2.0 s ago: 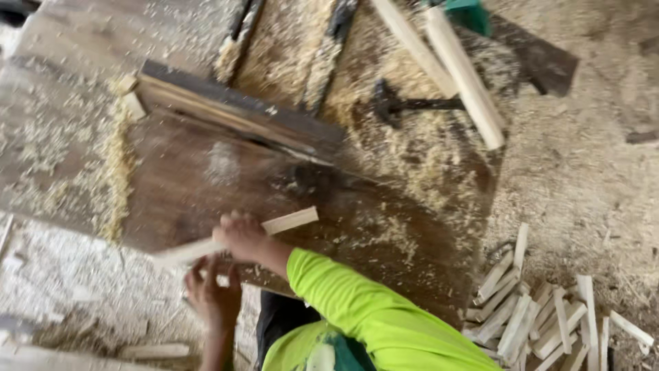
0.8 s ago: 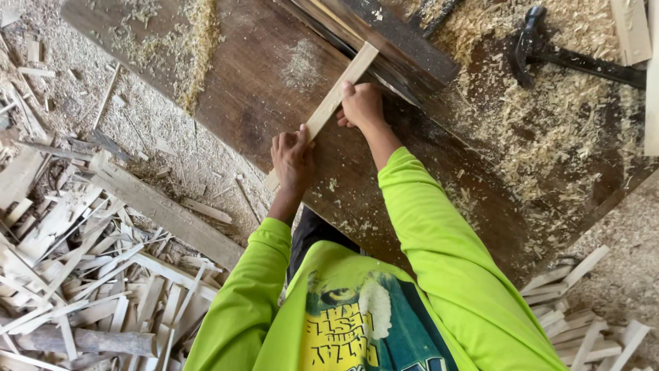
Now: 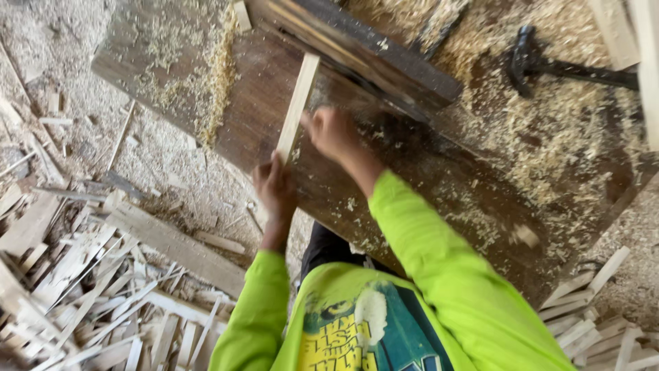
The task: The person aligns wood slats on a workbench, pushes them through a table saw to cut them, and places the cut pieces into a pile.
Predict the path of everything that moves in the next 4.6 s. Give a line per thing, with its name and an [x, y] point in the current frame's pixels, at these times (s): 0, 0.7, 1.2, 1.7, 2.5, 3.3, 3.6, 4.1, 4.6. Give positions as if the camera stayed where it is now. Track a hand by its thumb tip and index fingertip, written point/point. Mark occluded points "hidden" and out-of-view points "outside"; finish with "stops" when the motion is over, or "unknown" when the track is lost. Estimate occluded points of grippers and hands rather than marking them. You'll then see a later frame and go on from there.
pale wooden slat: [295, 118] [587, 315] hidden hidden hidden hidden hidden hidden hidden
pale wooden slat: [649, 67] [649, 67] [657, 63] [582, 209] [345, 197] [321, 138] [319, 131] [311, 120] [345, 183]
left hand: [287, 161]/[281, 148] [377, 235]/[375, 215] [356, 279]/[341, 263] [438, 261]/[418, 229] [343, 201]/[333, 181] [314, 162]/[303, 154] [310, 157]/[299, 148] [311, 161]/[296, 154] [322, 201]/[313, 180]
right hand: [300, 113]/[319, 128] [567, 313]/[581, 300] [630, 117]/[627, 125] [479, 259]/[469, 241] [370, 158]/[375, 176] [340, 98]/[341, 121] [335, 92]/[337, 116] [312, 93]/[322, 112] [341, 179]/[339, 169]

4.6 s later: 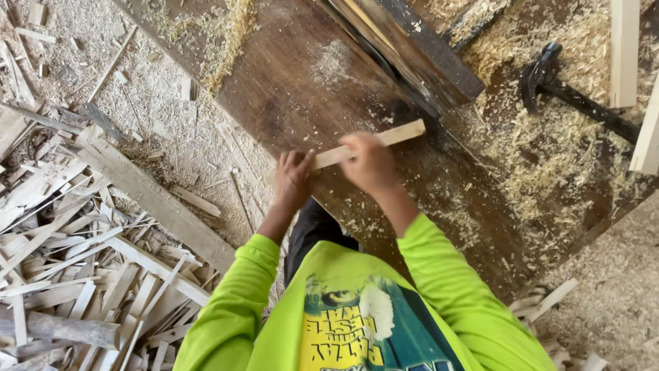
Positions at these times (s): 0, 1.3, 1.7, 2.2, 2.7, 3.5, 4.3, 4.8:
pale wooden slat: [348, 153] [325, 69] [342, 119] [625, 370] hidden hidden hidden hidden
pale wooden slat: [650, 134] [650, 134] [650, 134] [650, 134] outside [387, 183] [349, 108] [342, 94]
left hand: [318, 171]/[313, 148] [304, 118]/[291, 102] [331, 193]/[327, 170] [325, 209]/[318, 192] [337, 236]/[328, 217] [358, 207]/[355, 180] [337, 126]/[329, 110] [332, 116]/[323, 99]
right hand: [343, 151]/[343, 141] [336, 58]/[336, 84] [331, 156]/[328, 153] [560, 321]/[611, 339] [605, 154]/[586, 160] [404, 177]/[401, 194] [370, 76]/[364, 98] [362, 64]/[359, 89]

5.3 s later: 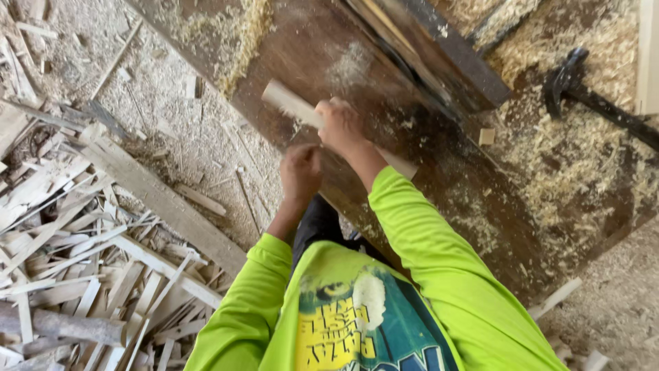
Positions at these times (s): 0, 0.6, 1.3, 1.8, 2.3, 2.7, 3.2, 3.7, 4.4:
pale wooden slat: [340, 130] [381, 134] [362, 96] [350, 118] [627, 337] outside hidden hidden hidden
pale wooden slat: [649, 54] [649, 54] [649, 54] [649, 54] [649, 54] [649, 54] [649, 54] [617, 87] outside
left hand: [317, 149]/[316, 141] [351, 159]/[343, 142] [330, 132]/[321, 117] [323, 158]/[315, 146] [434, 264]/[439, 238] [480, 208]/[477, 168] [462, 218]/[476, 212] [477, 235]/[491, 227] [511, 258]/[495, 251]
right hand: [320, 127]/[319, 113] [391, 108]/[386, 127] [368, 80]/[363, 101] [349, 119]/[357, 138] [538, 272]/[529, 254] [543, 352]/outside [595, 297]/[598, 294] [619, 170]/[629, 167] [648, 329]/[649, 300]

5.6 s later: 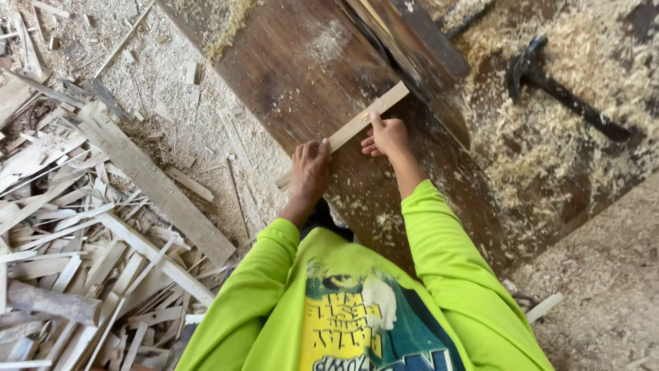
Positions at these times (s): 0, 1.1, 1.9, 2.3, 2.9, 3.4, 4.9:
pale wooden slat: [343, 135] [326, 81] [345, 126] [344, 96] [337, 87] [326, 82] [568, 169]
left hand: [329, 154]/[328, 136] [313, 103]/[310, 85] [320, 150]/[315, 135] [323, 128]/[315, 113] [318, 114]/[309, 100] [300, 120]/[293, 105] [497, 228]/[514, 194]
right hand: [373, 111]/[370, 132] [350, 57]/[345, 76] [357, 112]/[360, 133] [363, 80]/[360, 106] [353, 68]/[349, 90] [326, 86]/[340, 89] [551, 186]/[558, 183]

